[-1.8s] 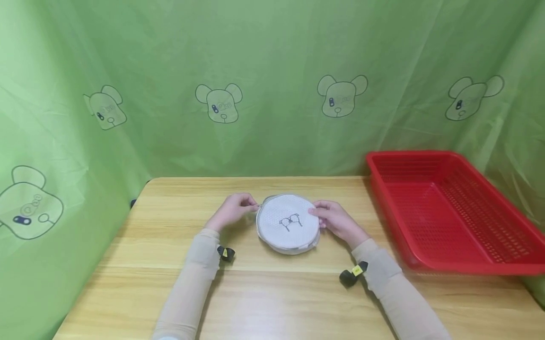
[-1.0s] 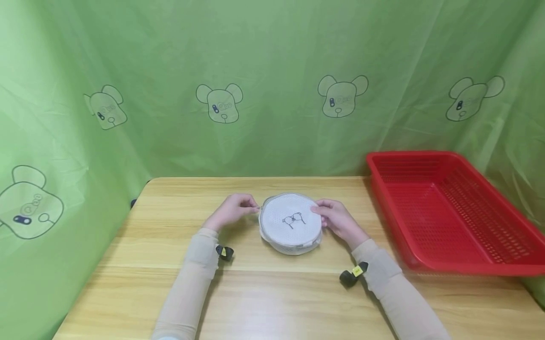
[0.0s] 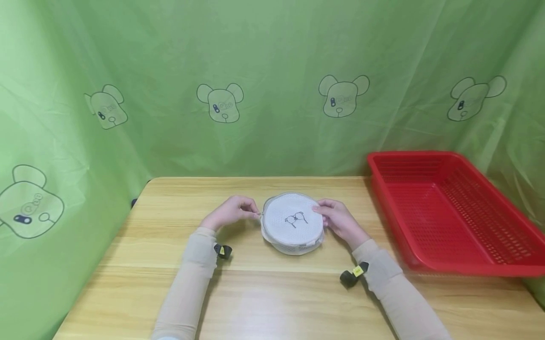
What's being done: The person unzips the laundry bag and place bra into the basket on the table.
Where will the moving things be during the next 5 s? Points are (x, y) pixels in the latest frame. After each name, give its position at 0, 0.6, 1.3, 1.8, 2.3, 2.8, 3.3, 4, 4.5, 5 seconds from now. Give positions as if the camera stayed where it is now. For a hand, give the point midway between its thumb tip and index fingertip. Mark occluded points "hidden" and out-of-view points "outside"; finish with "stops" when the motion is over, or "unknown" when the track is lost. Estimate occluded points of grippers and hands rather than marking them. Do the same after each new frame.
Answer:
left hand: (271, 216) (272, 219) (272, 216) (270, 212) (270, 206) stops

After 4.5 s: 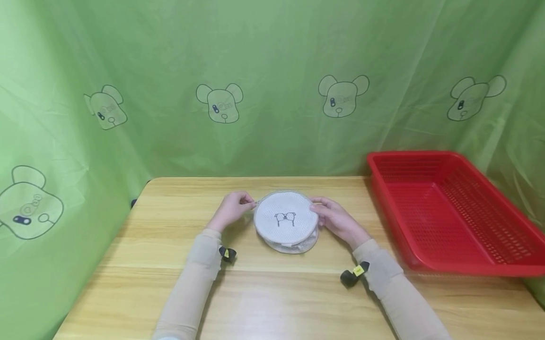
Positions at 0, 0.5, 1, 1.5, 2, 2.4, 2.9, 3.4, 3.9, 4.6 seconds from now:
left hand: (269, 204) (268, 206) (270, 207) (271, 208) (271, 210) (271, 212) (270, 214) stops

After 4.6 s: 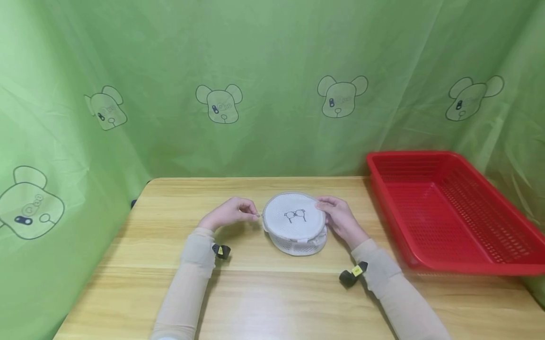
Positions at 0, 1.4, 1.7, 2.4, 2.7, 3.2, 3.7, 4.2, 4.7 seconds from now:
left hand: (270, 218) (269, 208) stops

